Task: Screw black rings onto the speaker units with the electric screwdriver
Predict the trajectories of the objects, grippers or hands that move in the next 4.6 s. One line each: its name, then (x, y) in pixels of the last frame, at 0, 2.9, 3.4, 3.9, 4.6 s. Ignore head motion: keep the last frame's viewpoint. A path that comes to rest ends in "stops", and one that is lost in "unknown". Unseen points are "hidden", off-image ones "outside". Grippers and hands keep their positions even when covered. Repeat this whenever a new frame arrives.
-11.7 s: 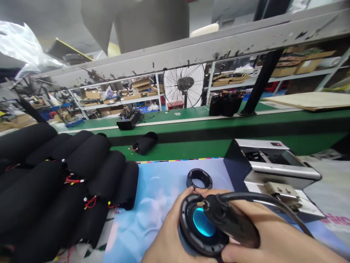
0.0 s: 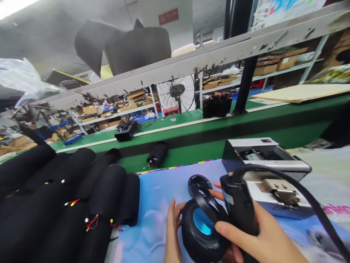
black speaker unit with blue disc: (202, 230) hidden hidden (264, 229) hidden
black electric screwdriver: (241, 212) hidden outside hidden outside
black plastic ring: (208, 205) hidden hidden (264, 229) hidden

